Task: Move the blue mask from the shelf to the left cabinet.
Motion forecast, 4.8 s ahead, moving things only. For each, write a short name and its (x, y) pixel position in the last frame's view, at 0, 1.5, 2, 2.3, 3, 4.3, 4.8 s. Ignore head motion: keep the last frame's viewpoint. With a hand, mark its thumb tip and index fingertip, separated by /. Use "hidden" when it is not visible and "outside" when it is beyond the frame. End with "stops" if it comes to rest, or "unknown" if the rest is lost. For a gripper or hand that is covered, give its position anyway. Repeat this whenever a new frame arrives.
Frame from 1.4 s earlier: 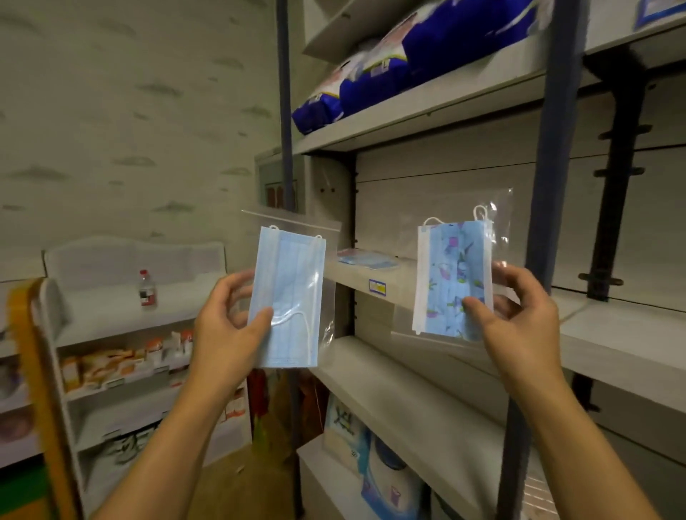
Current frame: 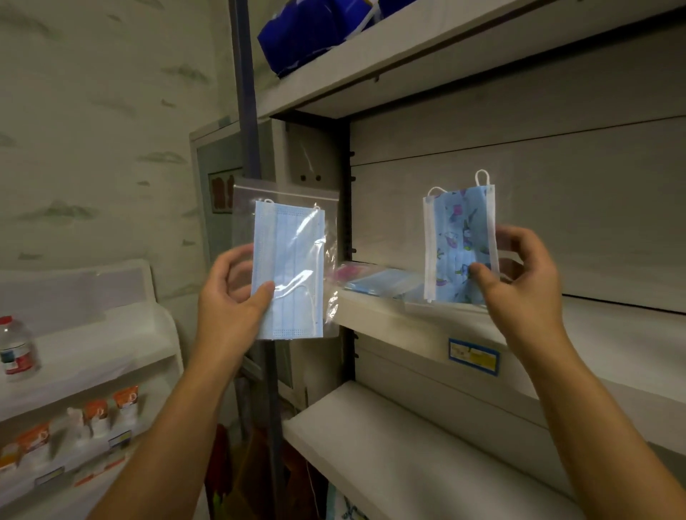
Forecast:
plain blue mask in clear bag: (289, 270) (384, 279) (378, 282) (383, 282) (373, 278) stops
patterned blue mask in clear bag: (460, 246) (448, 227) (425, 266) (425, 290) (434, 293) stops
left hand: (276, 278)/(251, 248) (363, 275)/(364, 259) (360, 264)/(360, 251) (366, 270)/(370, 258) (391, 274)/(400, 262) outside unknown
right hand: (475, 261)/(488, 233) (447, 236)/(457, 218) (422, 274)/(434, 266) (432, 289)/(445, 288) (467, 304)/(486, 286) unknown

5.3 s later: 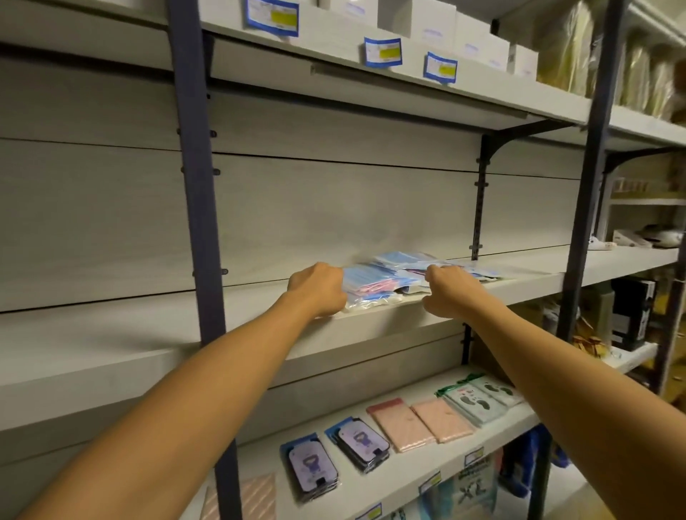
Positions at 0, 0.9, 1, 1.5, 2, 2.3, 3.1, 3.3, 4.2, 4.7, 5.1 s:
plain blue mask in clear bag: (362, 276) (362, 276) (358, 275) (345, 275) (348, 251) (324, 261) outside outside outside outside outside
patterned blue mask in clear bag: (399, 259) (399, 259) (399, 259) (396, 252) (370, 229) (343, 236) (94, 330) outside outside outside outside
left hand: (335, 290)/(336, 284) (359, 279)/(340, 280) (356, 280)/(339, 278) (338, 278)/(322, 271) (334, 260)/(321, 241) (313, 273)/(293, 261) outside unknown
right hand: (428, 299)/(429, 283) (431, 250)/(450, 254) (421, 250)/(442, 254) (397, 257)/(409, 251) (379, 240)/(379, 232) (355, 250)/(355, 241) (135, 322)/(152, 309) (38, 344)/(51, 329) outside outside outside

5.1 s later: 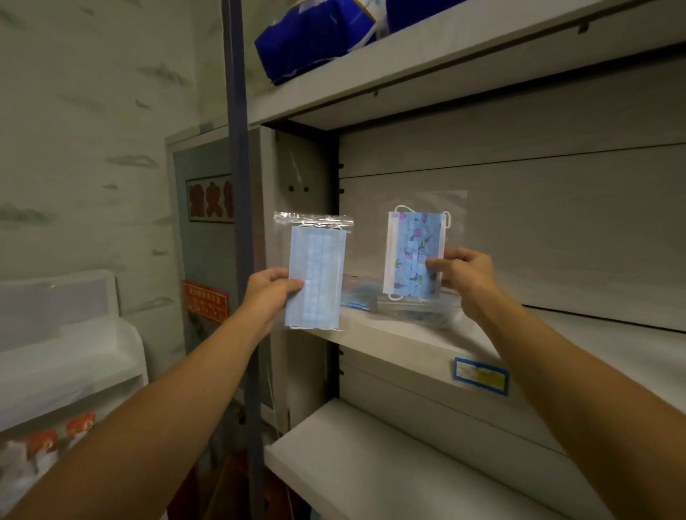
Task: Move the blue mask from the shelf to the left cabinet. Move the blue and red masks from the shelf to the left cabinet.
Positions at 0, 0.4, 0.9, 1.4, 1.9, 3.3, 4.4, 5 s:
plain blue mask in clear bag: (316, 277) (324, 266) (361, 270) (374, 294) (375, 297) (387, 297) stops
patterned blue mask in clear bag: (415, 254) (424, 248) (448, 252) (447, 262) (444, 279) (441, 306) stops
left hand: (302, 282)/(298, 276) (311, 270)/(308, 264) (348, 272)/(347, 269) (361, 288)/(353, 279) (366, 281)/(363, 271) (366, 281)/(372, 277) (667, 450)/(665, 416) outside
right hand: (427, 265)/(432, 259) (431, 258)/(438, 255) (452, 261)/(461, 256) (456, 267)/(460, 264) (448, 285)/(462, 280) (477, 311)/(494, 297) outside unknown

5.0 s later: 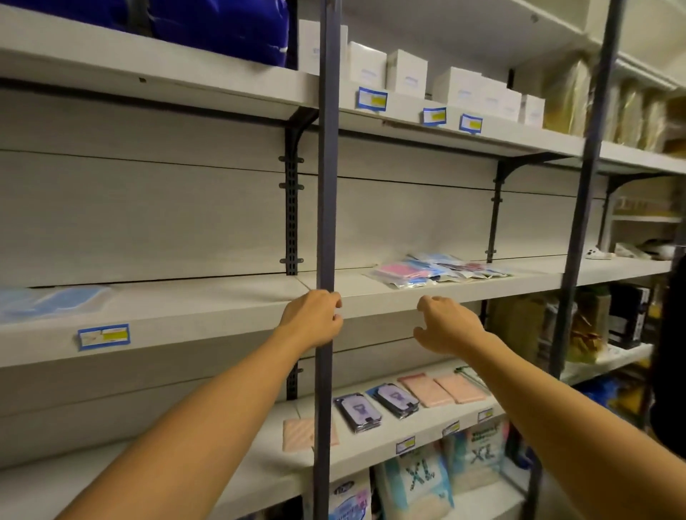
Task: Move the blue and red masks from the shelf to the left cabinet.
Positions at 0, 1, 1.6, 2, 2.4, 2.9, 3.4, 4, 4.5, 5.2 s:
patterned blue mask in clear bag: (434, 258) (434, 258) (434, 258) (436, 259) (417, 258) (409, 240) (432, 229) (387, 267) (260, 293) outside
red mask in clear wrapper: hidden (458, 261) (458, 261) (460, 262) (452, 256) (466, 233) (473, 220) (433, 250) (347, 261) (146, 243)
left hand: (337, 310)/(339, 303) (395, 267)/(396, 266) (425, 255)/(418, 261) (443, 257)/(423, 262) (416, 257)/(413, 256) (409, 238)/(401, 233) (430, 237)/(430, 232) (379, 288)/(380, 277) (240, 326)/(233, 312) outside
right hand: (412, 328)/(419, 309) (481, 274)/(481, 268) (479, 261)/(482, 263) (457, 261)/(463, 264) (458, 258)/(458, 256) (469, 235)/(475, 232) (474, 225)/(481, 220) (432, 258)/(433, 251) (346, 268)/(347, 263) (150, 252)/(160, 247)

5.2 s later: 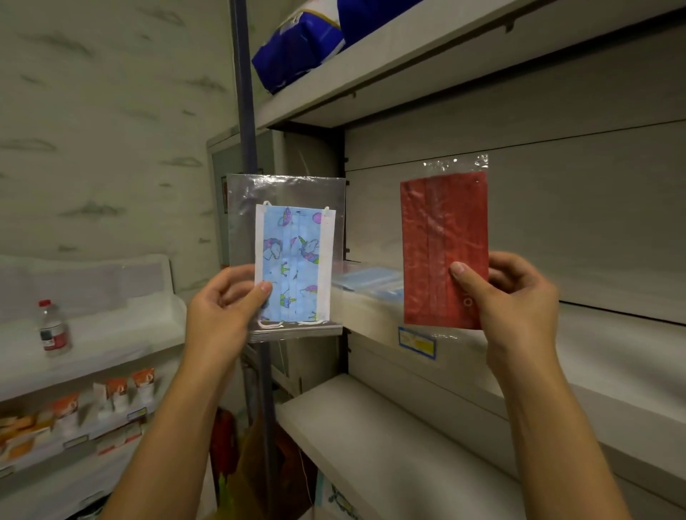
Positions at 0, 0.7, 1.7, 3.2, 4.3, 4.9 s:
patterned blue mask in clear bag: (294, 265) (329, 233) (417, 290) (410, 290) stops
red mask in clear wrapper: (445, 251) (451, 221) (471, 284) (469, 305) stops
left hand: (267, 282)/(261, 271) (309, 245)/(306, 237) (404, 272)/(400, 251) (440, 291)/(444, 296) unknown
right hand: (455, 262)/(470, 257) (454, 226)/(468, 222) (471, 286)/(486, 285) (606, 339)/(630, 328) unknown

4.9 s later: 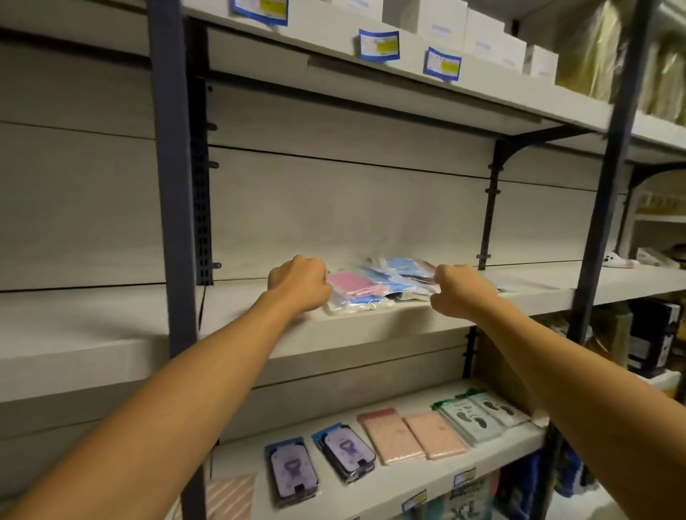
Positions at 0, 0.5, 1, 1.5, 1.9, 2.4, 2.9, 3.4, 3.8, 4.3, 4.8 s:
patterned blue mask in clear bag: (402, 265) (402, 265) (402, 265) (376, 261) (352, 228) (297, 217) (118, 234) outside outside outside outside
red mask in clear wrapper: (428, 269) (428, 269) (428, 269) (437, 247) (405, 217) (323, 215) (201, 220) (29, 248) outside outside outside
left hand: (317, 282)/(320, 288) (344, 271)/(337, 279) (394, 265)/(372, 270) (366, 265)/(359, 254) (340, 246)/(344, 242) (273, 252)/(270, 242) (59, 299)/(33, 287) outside unknown
right hand: (437, 297)/(440, 286) (451, 267)/(458, 267) (443, 276)/(458, 276) (463, 248)/(469, 252) (431, 240)/(430, 230) (356, 245)/(366, 240) (247, 260)/(252, 255) (72, 305)/(91, 296) outside outside outside

